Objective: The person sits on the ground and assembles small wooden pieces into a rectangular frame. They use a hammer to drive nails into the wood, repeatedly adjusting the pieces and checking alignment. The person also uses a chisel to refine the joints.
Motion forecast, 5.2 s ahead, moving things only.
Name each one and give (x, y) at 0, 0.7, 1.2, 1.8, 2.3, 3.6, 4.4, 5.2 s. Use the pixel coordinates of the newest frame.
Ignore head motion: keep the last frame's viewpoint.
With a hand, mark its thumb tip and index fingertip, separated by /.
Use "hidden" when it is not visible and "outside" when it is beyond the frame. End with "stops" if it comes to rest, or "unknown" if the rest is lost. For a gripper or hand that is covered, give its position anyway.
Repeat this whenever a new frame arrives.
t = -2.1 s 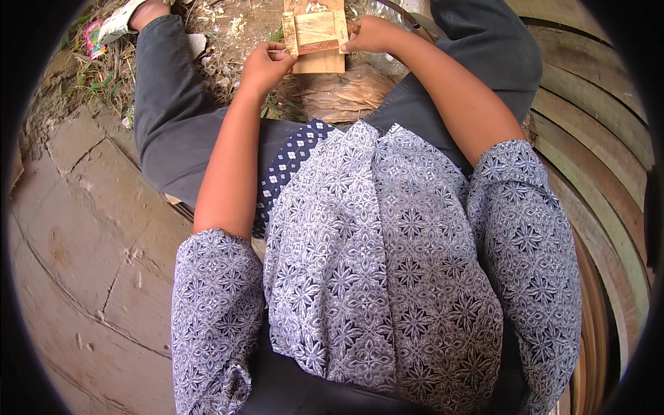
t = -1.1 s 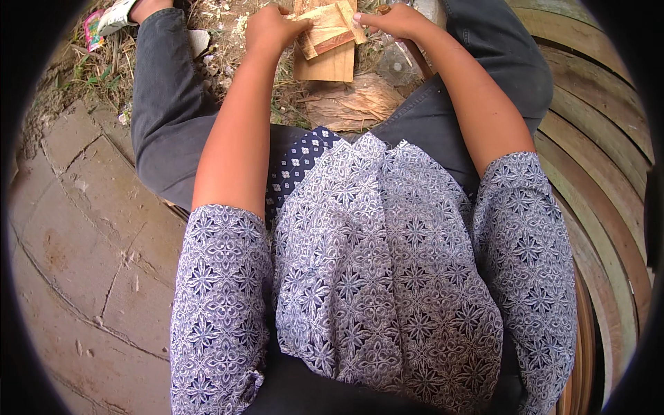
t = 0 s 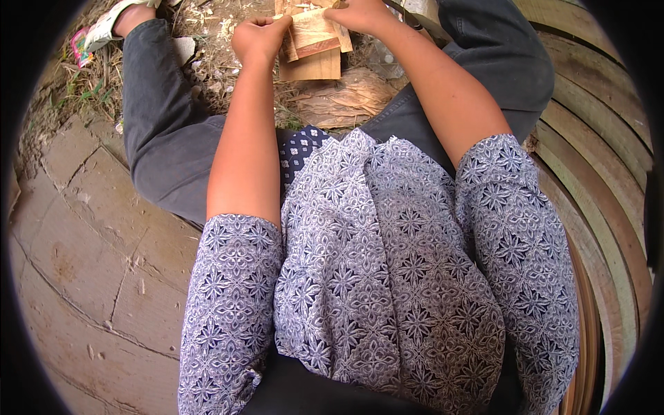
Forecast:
small wooden frame assembly: (314, 32) (318, 28) (314, 22) (317, 27) (314, 32) (306, 45) (332, 56) (340, 77)
claw hammer with wooden handle: (403, 48) (403, 48) (403, 48) (403, 48) (403, 48) (403, 38) (347, 6) (381, 58)
small metal nail: hidden hidden hidden hidden hidden hidden (346, 24) (354, 61)
left hand: (289, 20)/(276, 26) (305, 26)/(277, 8) (326, 51)/(327, 36) (330, 53)/(332, 36) (279, 73)/(272, 39) (288, 29)/(280, 24) (316, 43)/(302, 29) (328, 71)/(314, 52)
right hand: (329, 16)/(344, 16) (327, 18)/(344, 16) (323, 17)/(340, 14) (326, 20)/(342, 18) (346, 7)/(369, 5) (373, 10)/(369, 6) (356, 35)/(358, 29) (366, 71)/(365, 64)

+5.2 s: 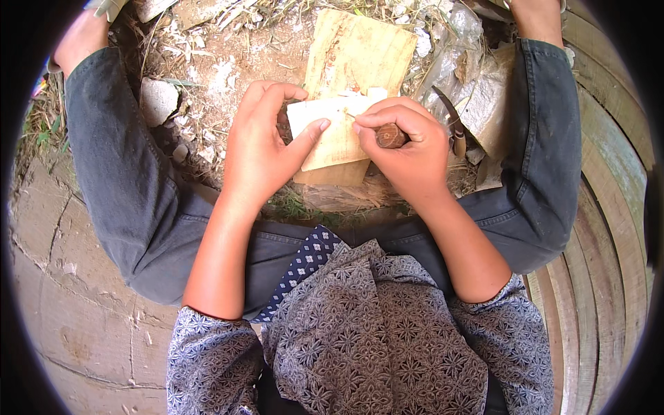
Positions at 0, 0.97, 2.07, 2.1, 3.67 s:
small wooden frame assembly: (332, 131) (329, 127) (337, 132) (337, 132) (323, 74)
claw hammer with wooden handle: (390, 136) (383, 135) (418, 128) (418, 128) (446, 83)
small metal nail: (350, 115) (345, 118) (379, 102) (379, 102) hidden
left hand: (318, 123)/(302, 99) (331, 126)/(324, 94) (332, 129)/(306, 116) (332, 129)/(306, 116) (330, 120)/(330, 94)
right hand: (363, 127)/(363, 120) (358, 126)/(359, 120) (388, 113)/(393, 110) (387, 113)/(392, 110) (415, 68)/(419, 67)

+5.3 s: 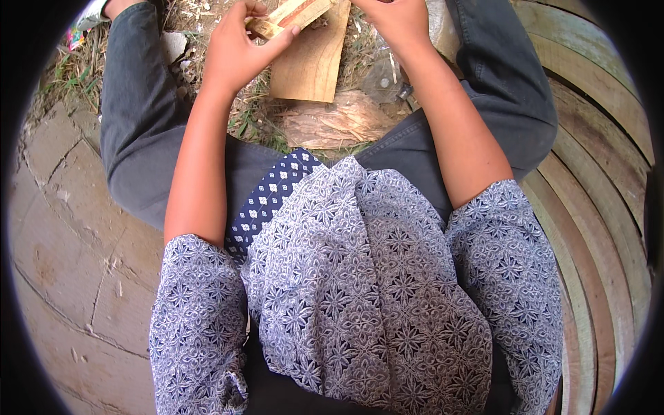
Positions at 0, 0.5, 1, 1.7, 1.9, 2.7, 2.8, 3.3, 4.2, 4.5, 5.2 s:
small wooden frame assembly: (294, 15) (298, 41) (317, 61) (325, 76) (322, 65) (334, 60) (334, 59) (341, 72) (341, 71) (341, 70) (329, 36)
claw hammer with wooden handle: (402, 78) (409, 75) (379, 43) (378, 85) (378, 80) (374, 79) (374, 80) (413, 69) (407, 71) (408, 81) (439, 98)
small metal nail: hidden hidden (336, 34) (337, 64) (336, 64) (335, 66) (336, 66) (336, 64) (334, 63) (333, 64) (319, 11)
left hand: (283, 26)/(262, 10) (257, 5)/(268, 35) (297, 54)/(271, 57) (306, 81)/(274, 79) (312, 64)/(294, 50) (328, 78)/(327, 65) (329, 78)/(329, 64) (327, 76)/(331, 67) (327, 76)/(328, 68) (326, 74)/(325, 66) (317, 18)/(312, 15)
right hand: outside outside (344, 39)/(349, 34) (345, 80)/(348, 74) (345, 77)/(347, 70) (338, 77)/(342, 72) (337, 79)/(341, 70) (416, 24)/(399, 47) (401, 29)/(396, 55) (396, 39)/(396, 56) (469, 113)/(460, 104)

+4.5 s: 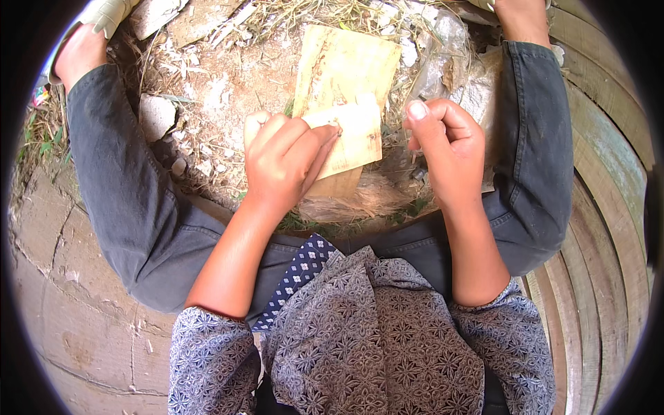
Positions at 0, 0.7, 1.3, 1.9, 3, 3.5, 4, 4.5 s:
small wooden frame assembly: (347, 135) (327, 77) (329, 61) (321, 68) (311, 70) stops
claw hammer with wooden handle: (420, 161) (444, 144) (461, 108) (386, 94) (343, 90) (351, 78) (347, 78) (342, 78)
small metal nail: (337, 128) (314, 47) (318, 29) (312, 36) hidden (301, 35) hidden hidden
left hand: (330, 137)/(330, 132) (313, 57)/(307, 51) (315, 36)/(308, 24) (304, 46)/(298, 41) (297, 45)/(293, 41) (293, 45)/(290, 39) (297, 60)/(282, 44) (301, 60)/(285, 45)
right hand: (410, 110)/(408, 127) (473, 164)/(464, 148) (461, 167)/(473, 143) (367, 110)/(366, 99) (343, 119)/(349, 109) (345, 111)/(349, 95) (342, 115)/(344, 100) (344, 111)/(349, 93)

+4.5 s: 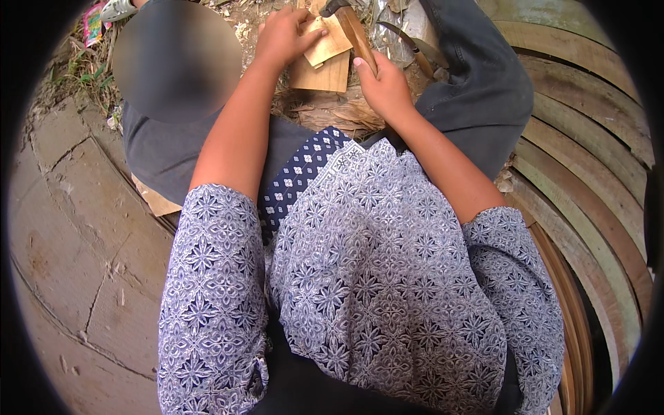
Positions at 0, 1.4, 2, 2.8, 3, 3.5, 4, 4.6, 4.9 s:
small wooden frame assembly: (326, 38) (328, 41) (335, 39) (361, 67) (342, 60) (328, 37) (329, 30) (335, 31) (336, 32)
claw hammer with wooden handle: (356, 37) (350, 39) (384, 39) (409, 55) (392, 60) (360, 39) (377, 16) (385, 18) (385, 26)
left hand: (321, 31)/(308, 21) (325, 31)/(309, 19) (330, 29)/(321, 18) (360, 74)/(334, 52) (332, 45)/(305, 36) (310, 15)/(300, 18) (317, 3)/(307, 9) (328, 3)/(315, 5) (329, 4)/(317, 6)
right hand: (358, 60)/(361, 52) (355, 68)/(358, 52) (375, 70)/(376, 59) (393, 80)/(393, 72) (382, 88)/(383, 77) (366, 73)/(369, 50) (377, 55)/(380, 30) (388, 43)/(389, 27) (392, 47)/(392, 33)

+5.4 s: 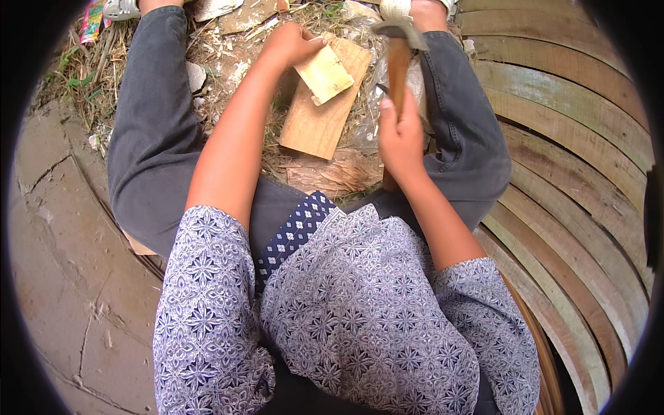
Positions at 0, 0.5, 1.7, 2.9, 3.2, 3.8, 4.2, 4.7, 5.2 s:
small wooden frame assembly: (324, 74) (318, 76) (280, 82) (247, 98) (254, 95) (268, 76) (276, 71) (292, 71) (293, 75)
claw hammer with wooden handle: (397, 75) (399, 78) (401, 96) (306, 102) (305, 100) (367, 88) (326, 79) (340, 68) (340, 72)
left hand: (326, 45)/(313, 46) (323, 46)/(308, 46) (270, 51)/(266, 56) (256, 60)/(242, 55) (250, 62)/(243, 60) (250, 68)/(246, 65) (275, 68)/(261, 58) (285, 76)/(272, 61) (293, 83)/(273, 67)
right hand: (380, 106)/(382, 91) (374, 109)/(379, 93) (382, 108)/(375, 101) (290, 124)/(305, 126) (293, 121)/(305, 121) (351, 109)/(347, 100) (333, 109)/(329, 96) (340, 99)/(341, 85) (344, 103)/(340, 92)

